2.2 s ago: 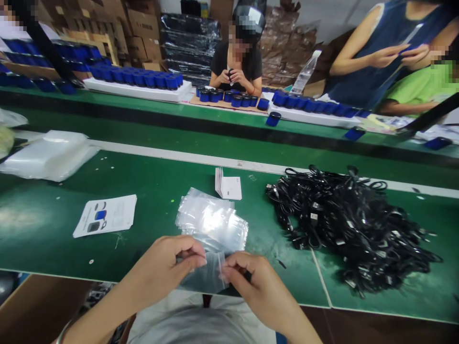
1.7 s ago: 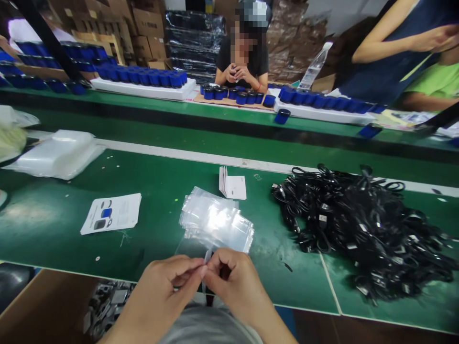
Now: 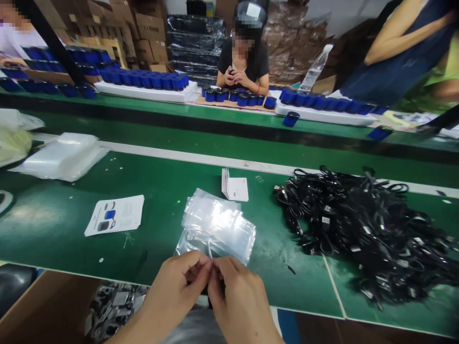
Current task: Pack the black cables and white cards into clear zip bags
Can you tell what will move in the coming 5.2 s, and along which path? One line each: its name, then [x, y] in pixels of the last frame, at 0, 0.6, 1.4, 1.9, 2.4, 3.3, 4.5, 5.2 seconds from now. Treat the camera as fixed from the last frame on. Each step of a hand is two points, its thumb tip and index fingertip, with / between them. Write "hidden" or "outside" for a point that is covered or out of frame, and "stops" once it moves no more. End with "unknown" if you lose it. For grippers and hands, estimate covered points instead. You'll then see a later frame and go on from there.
clear zip bag: [195, 247] [206, 253] [197, 232] [192, 238] [204, 242] [200, 248] [195, 249] [199, 250]
folded white card: hidden [232, 184] [204, 288] [217, 284] [214, 269] [192, 244] stops
coiled black cable: hidden hidden hidden hidden hidden hidden [204, 265] [198, 249]
left hand: [210, 262]/[209, 280] [208, 263]/[205, 278] [196, 242]/[192, 257] [189, 237]/[190, 253] [202, 258]/[204, 267] [213, 257]/[214, 270] [199, 263]/[204, 269] [211, 287]/[218, 302]
right hand: [217, 273]/[209, 277] [225, 170]/[231, 178] [215, 273]/[214, 281] [226, 289]/[214, 279] [223, 281]/[215, 268] [284, 204]/[288, 202] [225, 285]/[203, 263] [213, 262]/[210, 268]

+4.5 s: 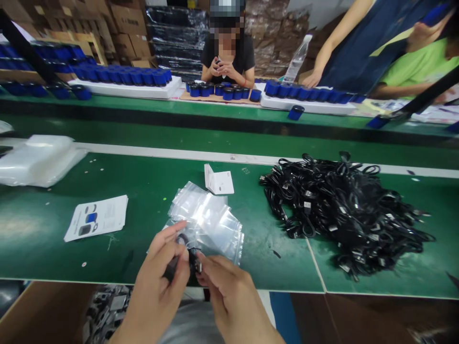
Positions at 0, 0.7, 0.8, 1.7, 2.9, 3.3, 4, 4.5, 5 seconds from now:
clear zip bag: [180, 244] [184, 245] [186, 244] [197, 261] [205, 256] [204, 261] [181, 239] [163, 234] [179, 236]
folded white card: [174, 242] [175, 240] [177, 240] [186, 263] [193, 255] [193, 262] [181, 241] [161, 237] [176, 241]
coiled black cable: [188, 258] [183, 244] [183, 241] [190, 256] [202, 257] [195, 260] [176, 234] [155, 234] [170, 238]
clear zip bag: hidden hidden hidden hidden hidden [263, 253] [249, 266] [219, 215] [237, 187]
left hand: [184, 257]/[189, 262] [196, 279]/[203, 292] [197, 278]/[202, 289] [185, 240]/[178, 228] [195, 256]/[196, 238] [204, 267]/[205, 258] [178, 225]/[177, 222] [155, 223]/[153, 221] [170, 228]/[173, 228]
right hand: [208, 275]/[187, 257] [198, 255]/[196, 261] [200, 254]/[201, 265] [228, 255]/[231, 266] [228, 264]/[221, 269] [217, 263]/[216, 268] [252, 261]/[257, 256] [207, 214]/[203, 196] [196, 240]/[200, 213]

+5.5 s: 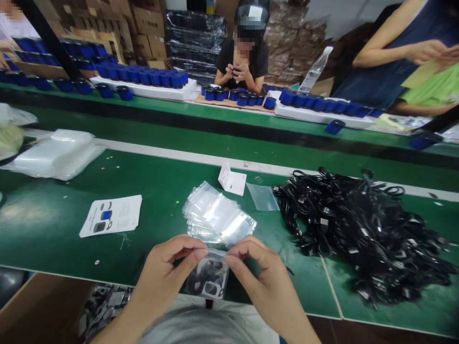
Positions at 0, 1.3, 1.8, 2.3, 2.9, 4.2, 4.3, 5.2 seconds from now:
clear zip bag: [209, 273] [182, 314] hidden hidden hidden hidden hidden hidden
folded white card: [209, 280] [180, 323] hidden hidden hidden hidden hidden hidden
coiled black cable: [207, 273] [174, 314] hidden hidden hidden hidden hidden hidden
clear zip bag: [263, 198] [263, 198] [261, 201] [191, 275] [204, 265] [202, 258] [196, 257] [177, 256]
left hand: [204, 247]/[206, 252] [191, 268]/[189, 286] unknown
right hand: [229, 256]/[226, 265] [203, 273]/[202, 283] [267, 196]/[265, 190] [224, 258]/[229, 260] [221, 272]/[226, 289] [218, 281]/[205, 276] [218, 281]/[205, 276] [206, 270]/[199, 275]

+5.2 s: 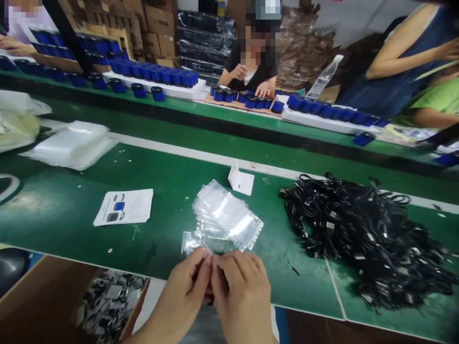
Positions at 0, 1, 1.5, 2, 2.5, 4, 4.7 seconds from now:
clear zip bag: [197, 246] [196, 253] [199, 251] [199, 230] [192, 222] [210, 254] [212, 251]
folded white card: hidden hidden [242, 185] [210, 272] [218, 267] [203, 250] [199, 244]
left hand: [212, 255]/[208, 276] [208, 259]/[200, 276] [209, 257]/[201, 275] [197, 234]/[194, 253] [189, 229]/[191, 245] [215, 284]/[216, 299] [218, 258]/[213, 275]
right hand: [219, 263]/[211, 267] [237, 159]/[239, 176] [239, 174]/[242, 181] [219, 265]/[220, 284] [212, 279]/[207, 290] [217, 263]/[205, 264] [320, 201]/[318, 202]

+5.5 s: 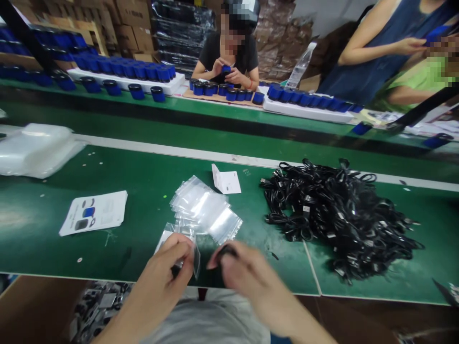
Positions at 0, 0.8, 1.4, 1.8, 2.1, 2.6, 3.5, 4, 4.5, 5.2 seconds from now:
clear zip bag: [179, 247] [178, 252] [179, 255] [188, 288] [187, 288] [191, 287] [106, 329] hidden hidden hidden
folded white card: [170, 244] [170, 247] [173, 252] [189, 296] [187, 292] [191, 291] [104, 333] hidden hidden hidden
coiled black cable: [224, 257] [195, 262] [176, 250] [181, 291] [182, 287] [186, 287] [102, 328] hidden hidden hidden
clear zip bag: hidden hidden hidden hidden hidden hidden [216, 219] [213, 231] [210, 237] [186, 236]
left hand: [191, 253]/[190, 270] [188, 271]/[192, 284] [196, 275]/[194, 269] [195, 265]/[201, 264] [190, 259]/[194, 265] [184, 257]/[184, 271] [122, 303]/[117, 322] [145, 282]/[151, 272] [193, 231]/[190, 240] [190, 257]/[197, 256]
right hand: [233, 243]/[220, 255] [200, 270]/[203, 288] [202, 265]/[197, 266] [202, 277]/[192, 265] [207, 270]/[208, 272] [212, 268]/[216, 284] [211, 243]/[214, 226] [216, 240]/[212, 241] [225, 245]/[228, 218] [189, 260]/[199, 271]

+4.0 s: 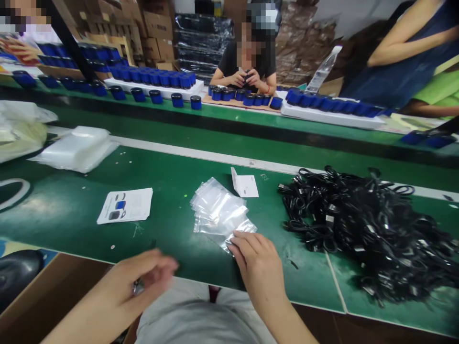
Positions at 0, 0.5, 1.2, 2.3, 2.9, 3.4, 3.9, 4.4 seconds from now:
clear zip bag: [231, 232] [229, 238] [206, 235] [206, 240] [204, 245] [189, 221] [192, 219] [208, 236]
folded white card: hidden hidden hidden hidden [239, 182] [201, 263] [217, 259] [221, 254]
left hand: [170, 273]/[173, 265] [214, 230]/[210, 239] [211, 255]/[216, 255] [195, 246]/[192, 262] [198, 246]/[192, 263] [184, 227]/[184, 243] [185, 226]/[187, 237] [208, 251]/[210, 261]
right hand: [234, 242]/[230, 242] [243, 247]/[247, 221] [210, 258]/[219, 269] [230, 229]/[230, 240] [236, 174]/[240, 179] [214, 258]/[214, 274] [212, 267]/[205, 274] [223, 267]/[219, 282]

